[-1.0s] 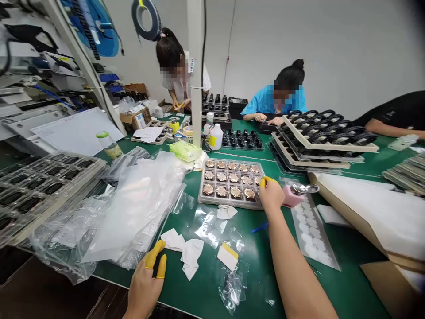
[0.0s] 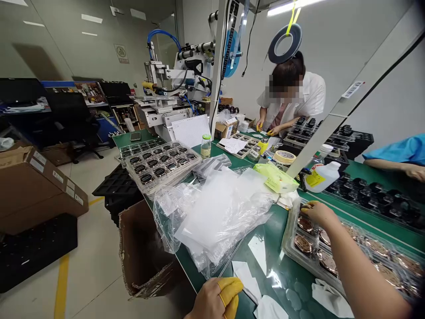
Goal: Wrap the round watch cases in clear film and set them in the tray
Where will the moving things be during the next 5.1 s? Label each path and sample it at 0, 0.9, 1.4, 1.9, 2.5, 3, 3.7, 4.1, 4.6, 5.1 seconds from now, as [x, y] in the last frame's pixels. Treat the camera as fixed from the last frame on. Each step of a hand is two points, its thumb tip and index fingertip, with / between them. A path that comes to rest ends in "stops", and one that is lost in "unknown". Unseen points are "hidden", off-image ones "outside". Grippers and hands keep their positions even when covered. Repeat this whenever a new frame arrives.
rose-gold watch case: [306, 210] outside outside outside [230, 291] [239, 289] [258, 233] outside [289, 311] outside
white wiping cloth: [270, 309] outside outside outside outside stops
clear film sheet with round stickers: [269, 268] [269, 268] [269, 268] [269, 268] [269, 268] [263, 263] [262, 266] [297, 266] outside outside
left hand: [235, 295]/[242, 284] outside/[270, 309] outside/[263, 305] outside [242, 315]/[230, 274] [250, 309]/[240, 273] [271, 247]/[258, 221] outside outside/[284, 279] outside
right hand: [303, 205]/[308, 207] outside unknown

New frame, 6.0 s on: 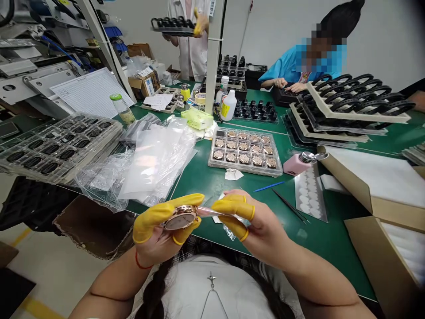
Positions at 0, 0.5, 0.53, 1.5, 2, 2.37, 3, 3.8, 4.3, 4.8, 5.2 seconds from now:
rose-gold watch case: [180, 219] [194, 208] [195, 208] [198, 203] [209, 214] [209, 217] [217, 215] [217, 217] [217, 218] [220, 211] [221, 134]
clear film sheet with round stickers: [209, 211] [205, 234] [205, 234] [204, 235] [213, 244] [214, 245] [224, 236] [216, 243] [222, 243] [226, 239] [212, 223]
left hand: [188, 219]/[181, 205] [202, 216]/[197, 195] [202, 216]/[198, 195] [206, 213]/[201, 193] [214, 226]/[213, 203] [214, 227]/[213, 205] [222, 223]/[220, 206] [222, 223]/[224, 208] [223, 225]/[225, 211] [225, 219]/[224, 200] [209, 201]/[207, 191]
right hand: [223, 215]/[209, 212] [215, 219]/[207, 203] [215, 220]/[207, 204] [221, 209]/[223, 212] [214, 213]/[217, 215] [218, 212]/[217, 210] [240, 206]/[241, 207] [226, 222]/[216, 224] [230, 222]/[219, 223] [233, 205]/[231, 195] [227, 133]/[226, 133]

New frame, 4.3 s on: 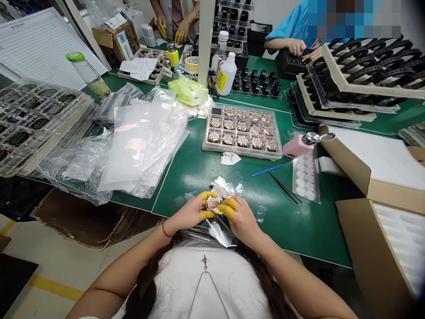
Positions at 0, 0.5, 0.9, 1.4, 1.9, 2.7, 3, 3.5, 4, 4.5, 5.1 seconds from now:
rose-gold watch case: [212, 203] [214, 196] [216, 111] stops
rose-gold watch case: [229, 113] [229, 113] [228, 111] [229, 113] [221, 133] [197, 204] [199, 202] [199, 200] [200, 198] [198, 201] [201, 202]
white wiping cloth: [223, 187] [223, 187] [223, 187] [223, 187] [223, 187] [210, 188] [213, 183] [198, 208] [217, 187] [213, 186] [213, 186]
clear film sheet with round stickers: [218, 232] [222, 228] [207, 212] [206, 210] [201, 212] [215, 228] [217, 226] [218, 223] [219, 219] [209, 223] [204, 228]
left hand: [219, 214]/[221, 199] [221, 208]/[220, 187] [203, 190]/[201, 178] [205, 189]/[204, 180] [202, 189]/[202, 179] [206, 217]/[201, 194] [205, 216]/[202, 194] [214, 217]/[212, 198] [207, 209]/[202, 188] [204, 211]/[199, 190] [205, 213]/[202, 191]
right hand: [226, 210]/[214, 211] [230, 192]/[227, 181] [223, 110]/[223, 110] [228, 110]/[231, 110] [219, 139]/[215, 136] [211, 193]/[210, 187] [219, 181]/[218, 181] [205, 208]/[202, 209] [220, 189]/[218, 181] [219, 208]/[211, 193] [224, 207]/[224, 210]

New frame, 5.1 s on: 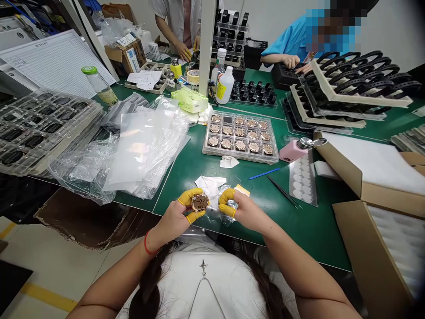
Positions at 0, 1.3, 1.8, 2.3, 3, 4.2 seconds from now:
rose-gold watch case: [200, 202] [209, 206] [211, 205] [211, 206] [211, 208] [235, 116]
clear film sheet with round stickers: [203, 227] [213, 226] [214, 227] [213, 234] [212, 237] [194, 211]
white and yellow card: [242, 191] [240, 193] [240, 194] [228, 199] [232, 203] [238, 196]
left hand: [204, 212]/[202, 192] [216, 216]/[212, 197] [217, 215]/[215, 199] [218, 217]/[219, 203] [217, 219]/[217, 201] [197, 175]/[194, 167]
right hand: [222, 207]/[223, 209] [235, 198]/[235, 190] [239, 199]/[242, 185] [223, 207]/[212, 206] [235, 204]/[229, 199] [236, 114]/[232, 111]

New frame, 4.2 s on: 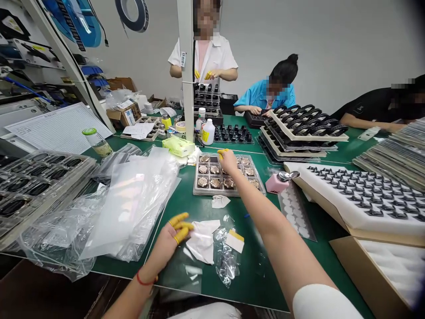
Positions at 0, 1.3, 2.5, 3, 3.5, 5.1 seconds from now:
small crumpled white tissue: [220, 202] [220, 202] [220, 202] [211, 199] [210, 204] [217, 205]
clear film sheet with round stickers: [188, 273] hidden [170, 237] hidden hidden hidden
left hand: [188, 225]/[186, 213] [206, 156]/[203, 153] [180, 215]/[182, 211] unknown
right hand: [220, 156]/[217, 153] [261, 185]/[260, 179] [241, 192]/[242, 180] [218, 207]/[210, 202] [219, 205]/[214, 198] unknown

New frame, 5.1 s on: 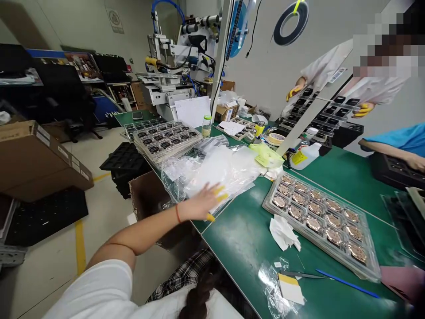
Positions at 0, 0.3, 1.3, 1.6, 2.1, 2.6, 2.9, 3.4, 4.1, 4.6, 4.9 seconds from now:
translucent film sheets: [219, 170] [219, 174] [218, 166] [217, 150] [227, 173] [250, 221] [256, 233] [252, 176] [221, 172] [216, 172] [216, 172]
clear plastic bag of films: [183, 175] [183, 175] [183, 175] [183, 175] [197, 172] [208, 173] [217, 178] [190, 148] [194, 143] [193, 145] [200, 157]
left hand: [217, 220]/[229, 200] [202, 161]/[206, 160] [190, 171]/[201, 169] [193, 146]/[198, 141] [202, 189]/[214, 187] [222, 226]/[228, 194] [209, 182]/[210, 183] [193, 126]/[197, 127] [188, 129]/[193, 128] [184, 146]/[188, 143] [207, 157]/[211, 154]

